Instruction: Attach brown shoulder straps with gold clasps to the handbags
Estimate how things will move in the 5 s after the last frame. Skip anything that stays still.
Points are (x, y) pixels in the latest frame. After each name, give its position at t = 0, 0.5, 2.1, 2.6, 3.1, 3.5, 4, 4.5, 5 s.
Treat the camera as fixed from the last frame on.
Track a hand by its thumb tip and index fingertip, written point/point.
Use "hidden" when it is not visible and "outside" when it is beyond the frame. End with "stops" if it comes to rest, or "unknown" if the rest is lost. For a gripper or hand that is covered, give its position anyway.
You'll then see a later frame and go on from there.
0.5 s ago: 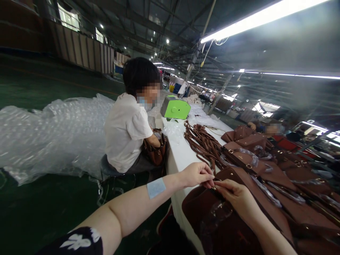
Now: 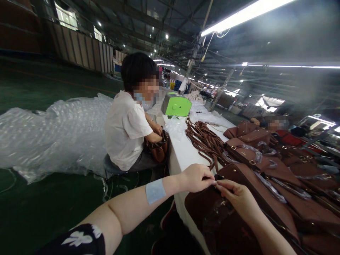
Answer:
brown shoulder strap with gold clasps: (216, 180) (216, 180) outside (183, 230) outside outside outside outside outside
left hand: (215, 184)/(215, 186) (216, 185)/(215, 186) (200, 208)/(203, 205) (189, 227)/(201, 213) (173, 247)/(181, 236) (169, 216)/(168, 218) outside outside outside
right hand: (217, 186)/(213, 186) (214, 186)/(210, 188) outside unknown

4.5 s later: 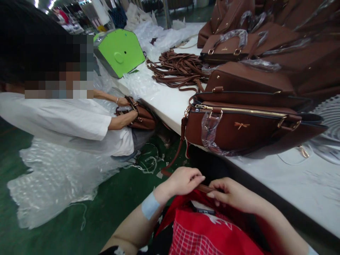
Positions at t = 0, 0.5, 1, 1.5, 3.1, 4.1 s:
brown shoulder strap with gold clasps: (202, 188) (201, 182) (189, 168) (210, 158) (287, 141) (219, 160)
left hand: (203, 179)/(200, 183) (204, 177)/(199, 184) (217, 191)/(215, 194) (236, 162)/(229, 169) (331, 119)/(306, 121) unknown
right hand: (209, 195)/(215, 203) (223, 191)/(218, 190) (221, 190)/(218, 187) (269, 168)/(261, 162) (332, 123)/(317, 124) outside

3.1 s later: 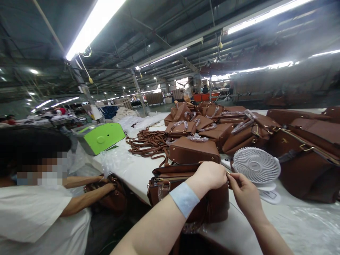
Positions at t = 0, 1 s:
brown shoulder strap with gold clasps: (205, 198) (176, 235)
right hand: (228, 176)/(228, 177) (214, 164)/(215, 158)

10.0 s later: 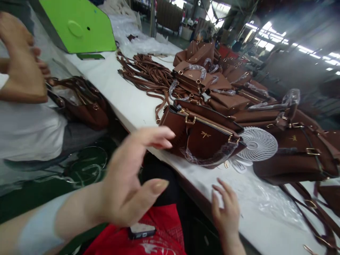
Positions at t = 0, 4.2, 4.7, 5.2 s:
brown shoulder strap with gold clasps: hidden (129, 97) (138, 136) (147, 173)
left hand: (163, 178)/(169, 137) (121, 96)/(128, 102) unknown

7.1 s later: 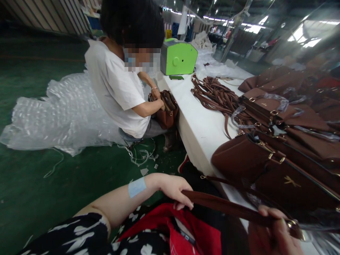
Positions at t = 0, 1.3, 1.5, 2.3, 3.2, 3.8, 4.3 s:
brown shoulder strap with gold clasps: (231, 208) (204, 206) (201, 212) (211, 214) (218, 212) (222, 207) (227, 208)
left hand: (195, 212)/(189, 212) (157, 181)/(150, 184) (164, 186)/(160, 183) (207, 219)/(205, 210) (225, 214)/(221, 218) (223, 202)/(216, 208) (218, 206)/(221, 215)
right hand: (269, 218)/(265, 214) (262, 233)/(255, 224) (248, 230)/(241, 220) (213, 224)/(214, 210) (219, 217)/(219, 205) (227, 213)/(226, 200) (233, 218)/(231, 204)

